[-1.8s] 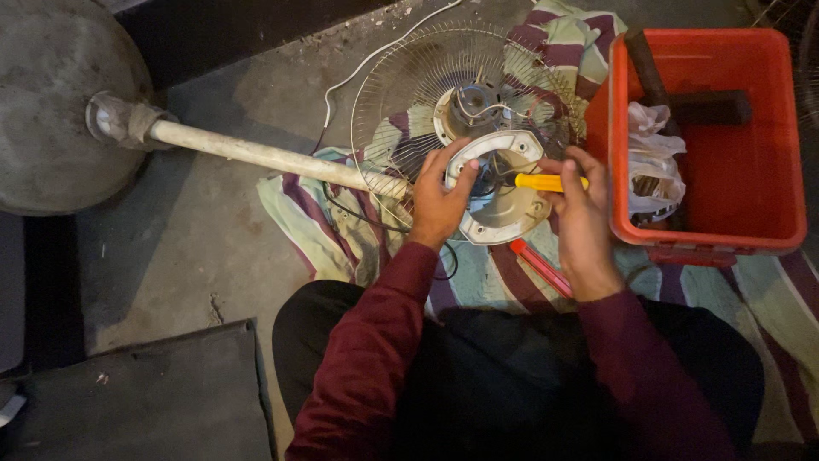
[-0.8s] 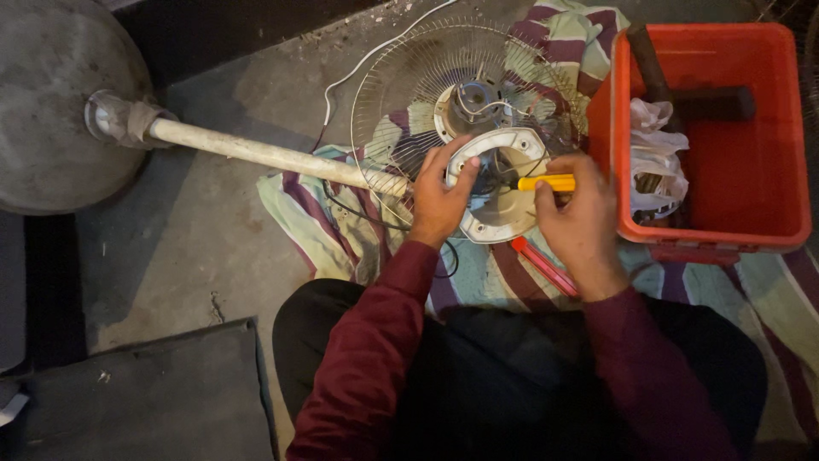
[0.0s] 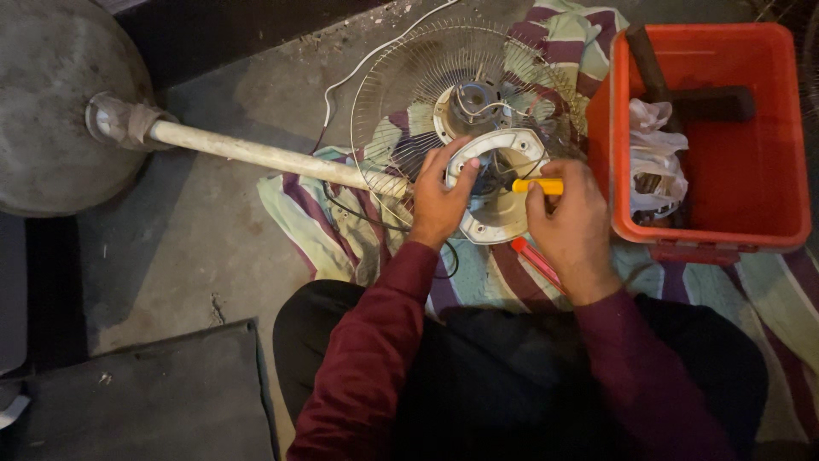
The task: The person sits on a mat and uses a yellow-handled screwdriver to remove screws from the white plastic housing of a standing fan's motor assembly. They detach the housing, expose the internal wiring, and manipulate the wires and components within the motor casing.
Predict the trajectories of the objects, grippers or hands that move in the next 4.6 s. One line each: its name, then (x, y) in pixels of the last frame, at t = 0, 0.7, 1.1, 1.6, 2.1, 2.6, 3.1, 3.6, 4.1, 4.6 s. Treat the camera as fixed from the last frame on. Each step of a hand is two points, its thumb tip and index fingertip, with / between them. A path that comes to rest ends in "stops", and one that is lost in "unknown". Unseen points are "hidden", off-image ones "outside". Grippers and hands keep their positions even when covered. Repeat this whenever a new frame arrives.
right hand: (535, 185)/(550, 168) (535, 185)/(551, 173) (534, 184)/(551, 172) (533, 186)/(549, 173) (534, 185)/(551, 173) (539, 175)/(557, 164) (534, 182)/(550, 158) (534, 178)/(543, 153) (549, 175)/(551, 149) (552, 180)/(552, 151)

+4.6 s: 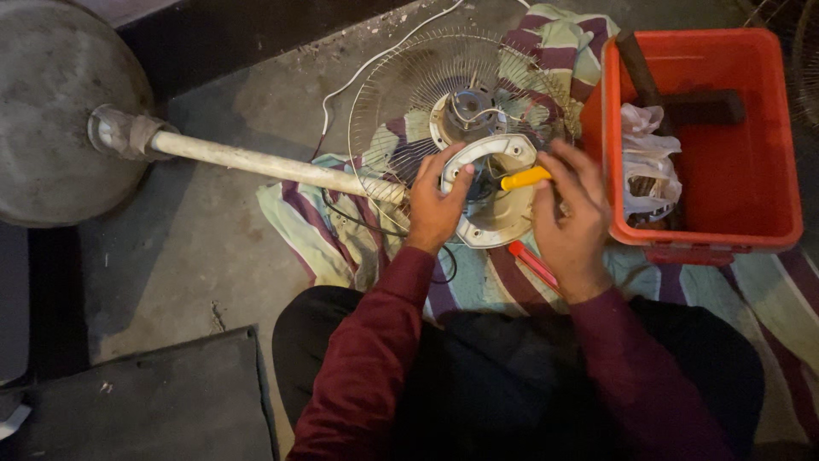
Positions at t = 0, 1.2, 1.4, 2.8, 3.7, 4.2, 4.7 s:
right hand: (545, 184)/(544, 156) (529, 188)/(539, 152) (520, 205)/(521, 176) (530, 183)/(541, 178) (527, 182)/(542, 176) (514, 193)/(532, 165) (533, 184)/(533, 156)

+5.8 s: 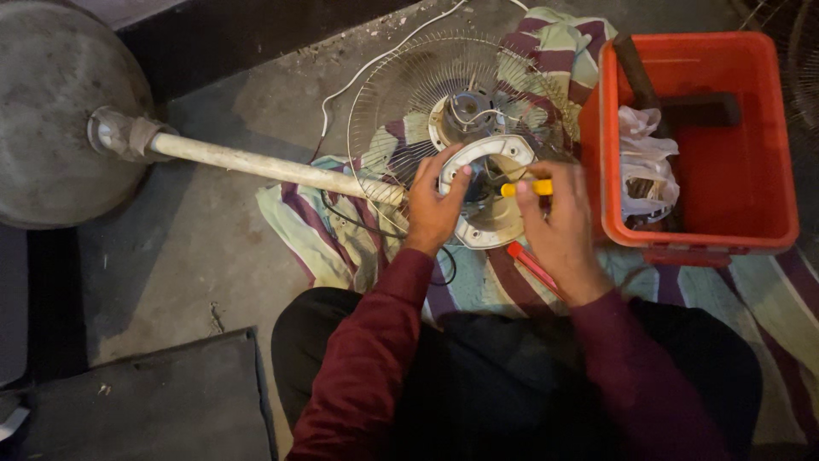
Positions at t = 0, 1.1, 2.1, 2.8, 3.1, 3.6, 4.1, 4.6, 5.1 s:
right hand: (523, 186)/(536, 166) (526, 188)/(535, 156) (532, 184)/(541, 152) (535, 185)/(551, 145) (531, 185)/(545, 152) (529, 188)/(538, 155) (519, 195)/(538, 159) (524, 191)/(546, 173) (552, 179)/(564, 174)

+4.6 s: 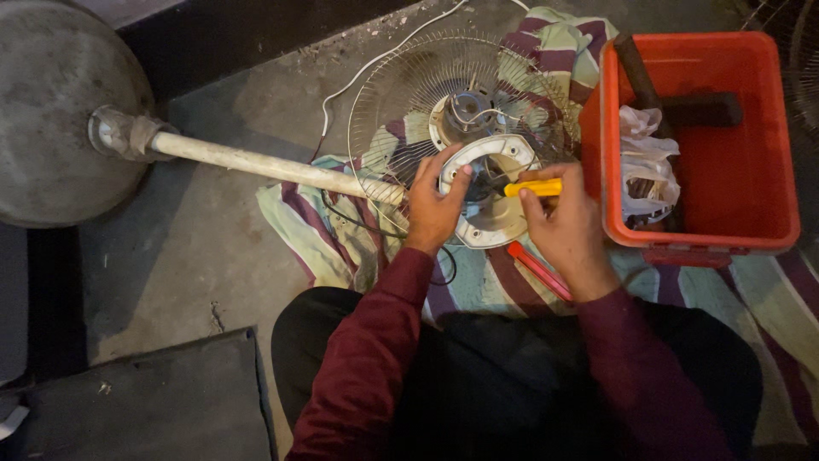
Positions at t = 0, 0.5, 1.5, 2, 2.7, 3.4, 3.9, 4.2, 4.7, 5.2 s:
right hand: (524, 191)/(547, 173) (552, 179)/(564, 173) (527, 192)/(538, 173) (514, 196)/(531, 176) (532, 191)/(553, 157) (515, 193)/(523, 169) (520, 191)/(527, 169) (530, 185)/(536, 161) (535, 187)/(543, 174) (537, 182)/(568, 155)

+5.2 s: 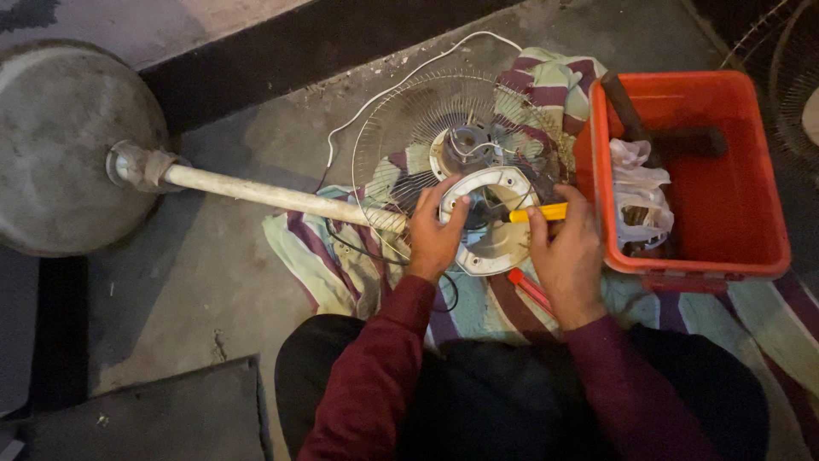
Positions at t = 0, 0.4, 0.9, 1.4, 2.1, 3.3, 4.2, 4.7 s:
right hand: (533, 211)/(562, 185) (510, 223)/(523, 206) (527, 228)/(535, 207) (542, 224)/(555, 186) (527, 226)/(536, 199) (528, 219)/(544, 185) (526, 229)/(531, 194) (532, 216)/(543, 201)

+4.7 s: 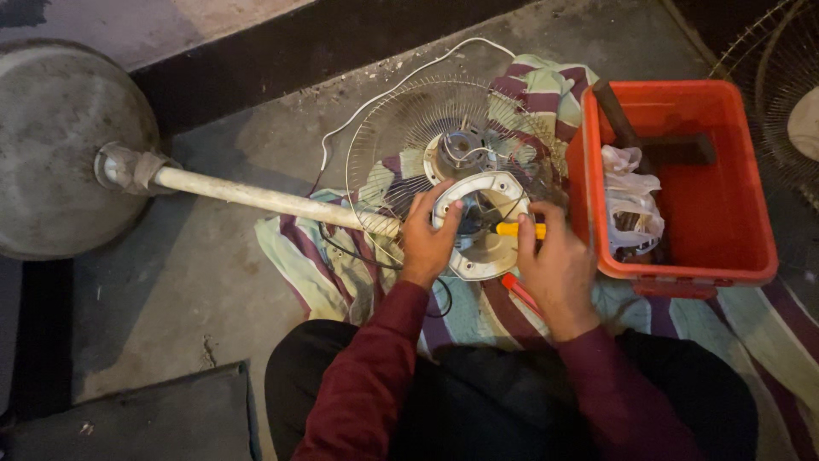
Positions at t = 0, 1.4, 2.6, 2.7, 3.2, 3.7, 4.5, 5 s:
right hand: (525, 220)/(536, 205) (515, 223)/(530, 203) (526, 217)/(539, 206) (522, 220)/(534, 212) (515, 225)/(528, 201) (524, 221)/(531, 196) (536, 221)/(541, 193) (515, 225)/(523, 196)

